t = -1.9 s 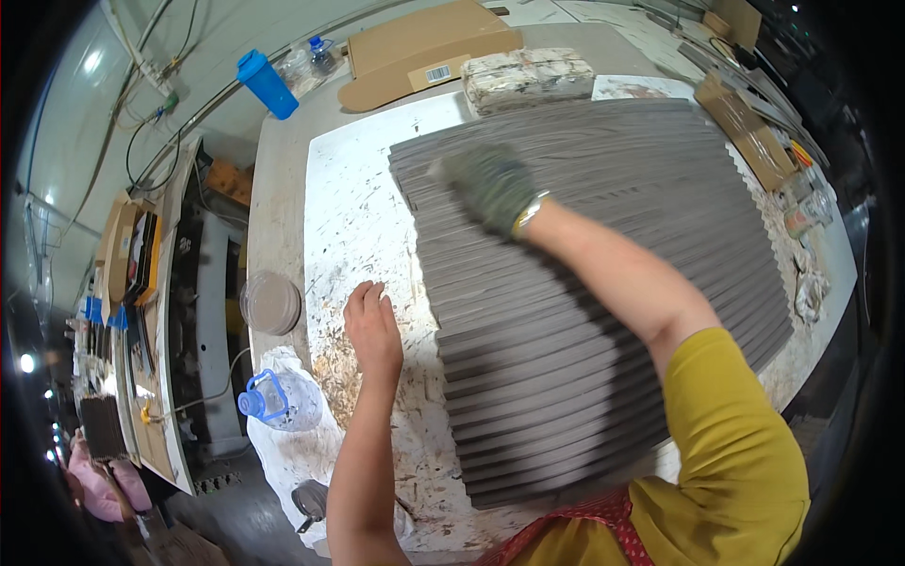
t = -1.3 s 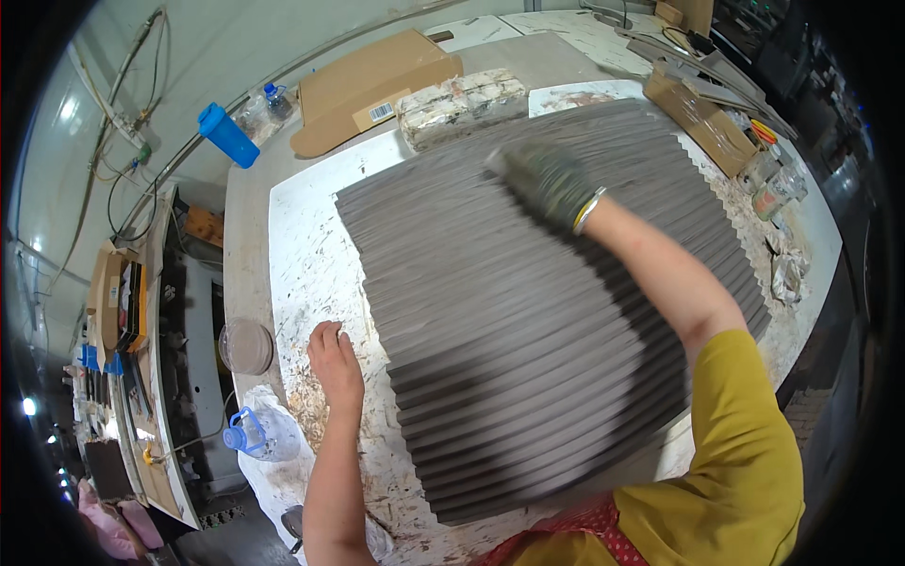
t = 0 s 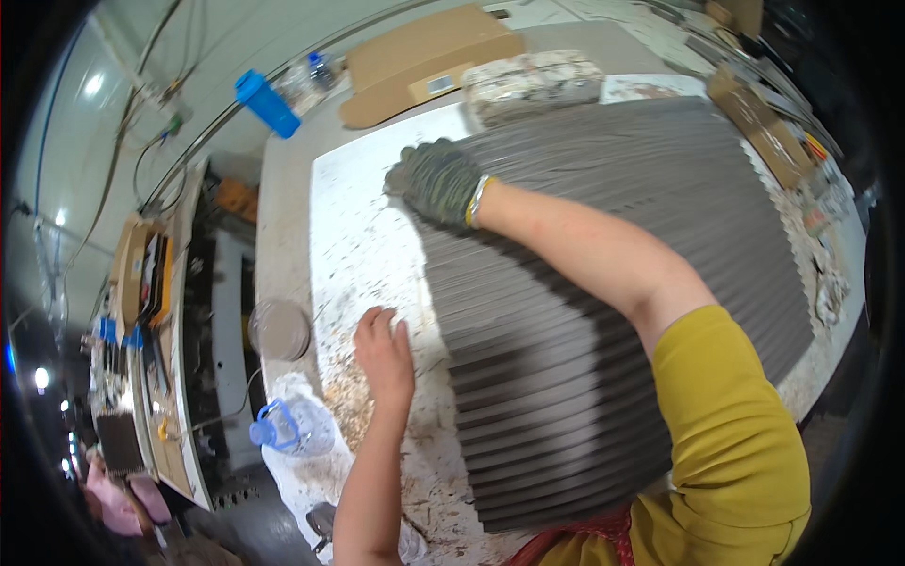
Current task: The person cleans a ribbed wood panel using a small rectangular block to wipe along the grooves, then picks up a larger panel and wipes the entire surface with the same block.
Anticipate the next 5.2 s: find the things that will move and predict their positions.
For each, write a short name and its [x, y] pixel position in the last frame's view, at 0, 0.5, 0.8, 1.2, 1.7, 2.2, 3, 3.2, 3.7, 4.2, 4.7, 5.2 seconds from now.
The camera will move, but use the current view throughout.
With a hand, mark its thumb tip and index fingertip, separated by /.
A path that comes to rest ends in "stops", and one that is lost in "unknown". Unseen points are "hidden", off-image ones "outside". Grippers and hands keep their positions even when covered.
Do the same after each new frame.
small gray rectangular sanding block: [394, 184] [552, 117] [478, 129] [503, 147] [567, 126] [654, 110] [643, 153] [733, 131] [700, 154] [713, 196] [601, 358] [667, 244]
left hand: [401, 326]/[391, 312] [396, 326]/[386, 314] [390, 329]/[383, 316] [385, 328]/[379, 317] [378, 330]/[372, 319] [367, 335]/[362, 322] [365, 333]/[359, 320] [371, 327]/[364, 314] [373, 327]/[366, 315] [369, 331]/[363, 318] [379, 320]/[375, 308] [380, 318]/[374, 306]
right hand: [409, 192]/[402, 182] [547, 115]/[552, 119] [482, 134]/[487, 132] [521, 145]/[514, 147] [586, 130]/[585, 128] [656, 116]/[658, 115] [656, 165]/[650, 155] [736, 142]/[731, 130] [714, 176]/[702, 163] [725, 216]/[717, 198] [630, 338]/[613, 325] [684, 267]/[677, 251]

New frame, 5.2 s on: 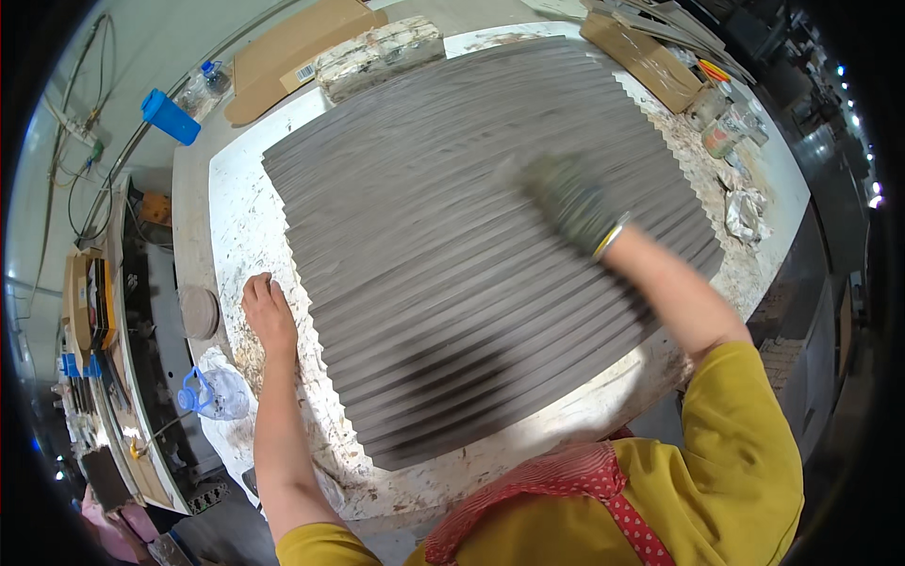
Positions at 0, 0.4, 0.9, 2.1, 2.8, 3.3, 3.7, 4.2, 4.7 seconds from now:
small gray rectangular sanding block: [513, 173] [583, 152] [368, 298] [305, 263] [450, 308] [429, 332] [395, 351] [414, 333] [483, 292]
left hand: [272, 285]/[267, 275] [285, 273]/[275, 263] [323, 415]/[316, 394] [302, 303]/[304, 286] [375, 449]/[357, 427] [396, 449]/[369, 428] [393, 448]/[367, 429] stops
right hand: [536, 191]/[526, 178] [574, 181]/[565, 158] [400, 304]/[386, 295] [327, 264]/[315, 247] [457, 320]/[437, 300] [448, 351]/[444, 316] [425, 357]/[418, 335] [436, 344]/[419, 330] [544, 275]/[523, 251]

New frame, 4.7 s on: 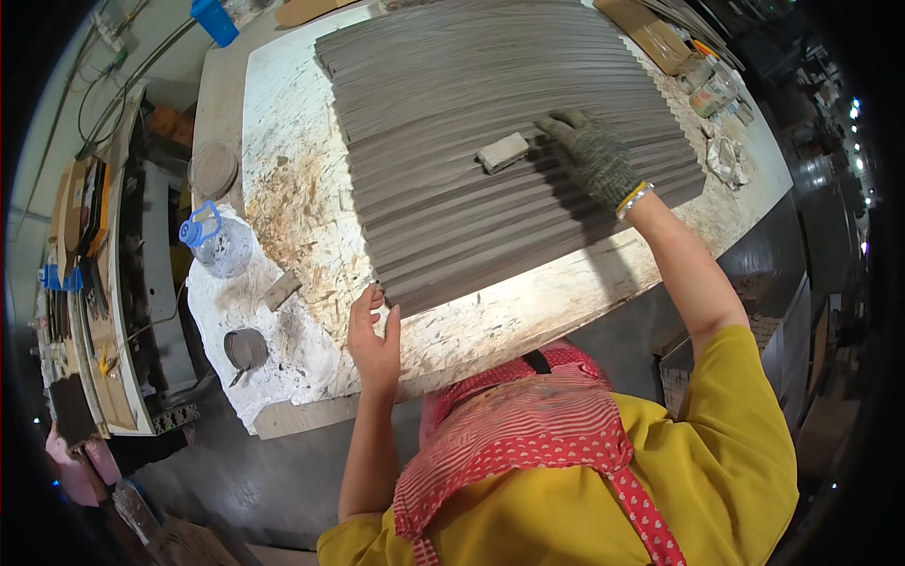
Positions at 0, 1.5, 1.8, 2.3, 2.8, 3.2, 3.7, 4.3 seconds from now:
small gray rectangular sanding block: [503, 151] [485, 186] [556, 165] [621, 172] [713, 161] [641, 159] [538, 186] [416, 235]
left hand: [393, 309]/[373, 286] [377, 321]/[364, 299] [378, 324]/[358, 300] [360, 329]/[341, 308] [367, 321]/[347, 302] [379, 318]/[359, 299] [397, 306]/[374, 288] [410, 302]/[385, 282]
right hand: [556, 141]/[540, 119] [512, 177]/[517, 177] [578, 175]/[584, 177] [639, 182]/[633, 174] [694, 159]/[697, 151] [627, 187]/[619, 169] [539, 223]/[534, 192] [440, 262]/[422, 238]

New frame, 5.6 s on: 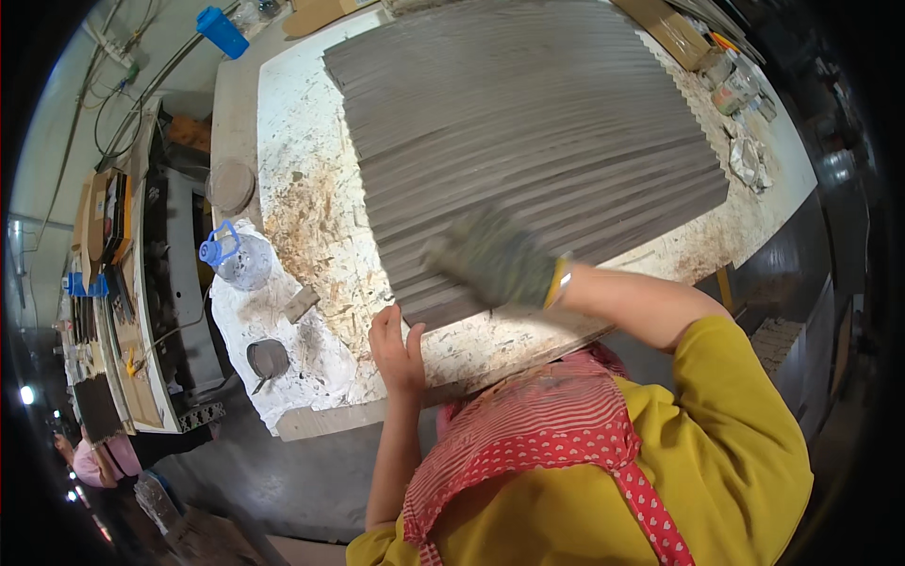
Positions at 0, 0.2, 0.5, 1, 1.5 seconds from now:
small gray rectangular sanding block: [436, 255] [510, 189] [619, 147] [498, 181] [360, 204]
right hand: [468, 251]/[450, 240] [537, 212]/[510, 193] [608, 180]/[598, 162] [526, 202]/[507, 184] [393, 181]/[375, 173]

